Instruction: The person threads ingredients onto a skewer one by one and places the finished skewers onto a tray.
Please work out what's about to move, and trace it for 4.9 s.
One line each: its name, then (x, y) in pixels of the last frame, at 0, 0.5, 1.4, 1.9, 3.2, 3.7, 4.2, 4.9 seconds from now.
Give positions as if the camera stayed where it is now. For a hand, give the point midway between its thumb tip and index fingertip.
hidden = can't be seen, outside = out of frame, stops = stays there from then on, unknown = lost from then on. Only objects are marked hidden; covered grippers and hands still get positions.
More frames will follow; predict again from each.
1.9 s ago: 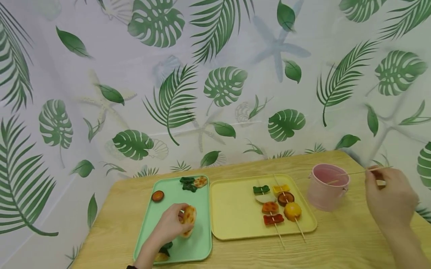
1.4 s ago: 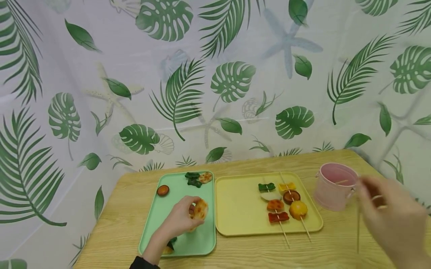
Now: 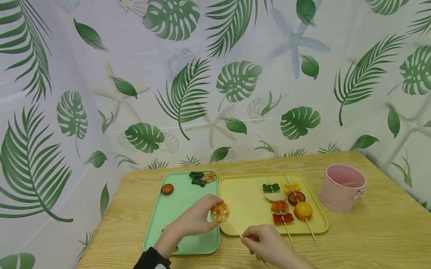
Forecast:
wooden skewer: (245, 241) (248, 243) (248, 236) (243, 228) (245, 226) (247, 228) (248, 226) (249, 210)
lotus root slice: (220, 213) (226, 218) (214, 202) (212, 191) (213, 192) (218, 196) (222, 196) (239, 199)
left hand: (227, 206) (234, 211) (221, 194) (216, 184) (221, 189) (224, 193) (229, 193) (244, 196)
right hand: (244, 232) (242, 230) (267, 246) (257, 238) (258, 233) (257, 232) (253, 228) (259, 218)

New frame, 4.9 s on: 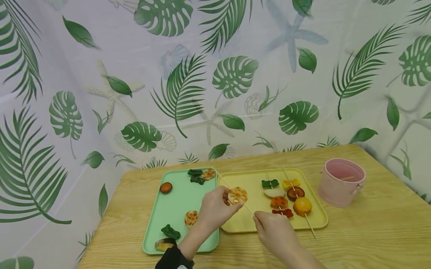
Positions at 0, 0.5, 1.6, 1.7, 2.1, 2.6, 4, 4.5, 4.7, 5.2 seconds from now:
wooden skewer: (248, 208) (246, 209) (253, 192) (258, 190) (258, 201) (256, 204) (243, 229) stops
lotus root slice: (237, 197) (240, 202) (256, 198) (263, 198) (264, 208) (262, 211) (255, 235) stops
lotus root slice: (192, 218) (192, 218) (192, 218) (192, 218) (191, 219) (192, 218) (197, 206) (199, 207) (200, 208) (201, 211)
left hand: (242, 193) (244, 198) (224, 198) (210, 198) (201, 212) (203, 211) (208, 199) (209, 200) stops
right hand: (257, 215) (253, 213) (262, 203) (267, 204) (269, 212) (268, 216) (267, 238) stops

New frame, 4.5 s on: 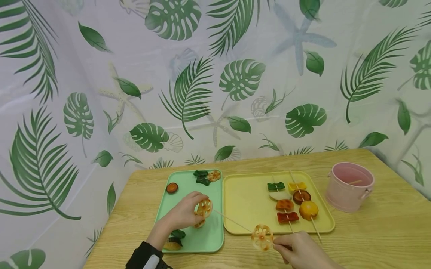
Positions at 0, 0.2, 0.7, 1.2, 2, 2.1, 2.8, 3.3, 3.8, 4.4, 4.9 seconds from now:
wooden skewer: (251, 232) (251, 232) (250, 232) (248, 232) (246, 233) (245, 233) (240, 227) (241, 224) (253, 216) (260, 218) (260, 220)
lotus root slice: (262, 237) (262, 237) (260, 237) (257, 236) (255, 236) (253, 236) (248, 230) (249, 227) (260, 221) (268, 224) (267, 225)
lotus root slice: (205, 208) (205, 208) (207, 212) (211, 214) (213, 217) (216, 217) (229, 220) (233, 220) (245, 210) (252, 213) (251, 214)
left hand: (214, 201) (215, 202) (216, 204) (221, 207) (223, 210) (225, 210) (237, 215) (240, 213) (212, 196) (205, 212) (206, 210)
right hand: (274, 240) (274, 241) (272, 239) (269, 238) (266, 237) (265, 238) (262, 234) (261, 232) (269, 226) (277, 229) (277, 230)

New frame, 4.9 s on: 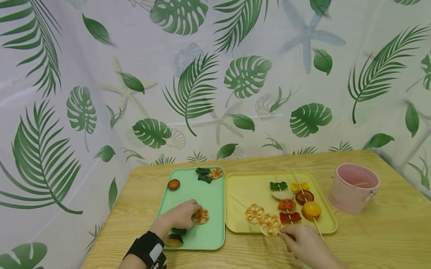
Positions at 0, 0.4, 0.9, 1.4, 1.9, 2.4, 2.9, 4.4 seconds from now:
wooden skewer: (263, 220) (260, 221) (257, 221) (252, 228) (251, 227) (250, 225) (247, 223) (251, 220)
lotus root slice: (270, 225) (268, 226) (265, 226) (260, 234) (258, 233) (256, 231) (254, 229) (256, 226)
lotus root slice: (255, 214) (252, 215) (248, 214) (244, 222) (242, 220) (242, 218) (240, 217) (243, 211)
lotus root slice: (200, 216) (202, 215) (209, 199) (210, 196) (214, 196) (221, 199) (222, 200) (231, 198)
left hand: (207, 208) (210, 209) (216, 196) (216, 194) (221, 194) (227, 196) (227, 197) (236, 195)
right hand: (279, 230) (278, 231) (274, 231) (270, 237) (268, 237) (267, 235) (265, 234) (269, 236)

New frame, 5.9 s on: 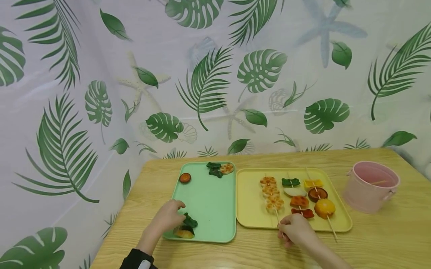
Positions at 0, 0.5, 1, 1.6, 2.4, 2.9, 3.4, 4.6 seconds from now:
wooden skewer: (379, 182) (379, 182) (379, 182) (379, 182) hidden hidden hidden (265, 229)
green pepper piece: (189, 222) (188, 221) (206, 215) (234, 206) (237, 209) (231, 207) (225, 197) (241, 184)
left hand: (195, 206) (195, 215) (208, 211) (231, 205) (229, 207) (227, 206) (222, 198) (239, 185)
right hand: (279, 220) (280, 223) (286, 229) (347, 194) (370, 179) (366, 174) unknown

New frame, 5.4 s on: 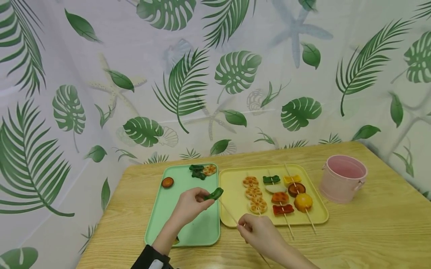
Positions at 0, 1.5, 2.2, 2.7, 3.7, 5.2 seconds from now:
right hand: (241, 219) (241, 219) (239, 214) (240, 215) (237, 210) (234, 209)

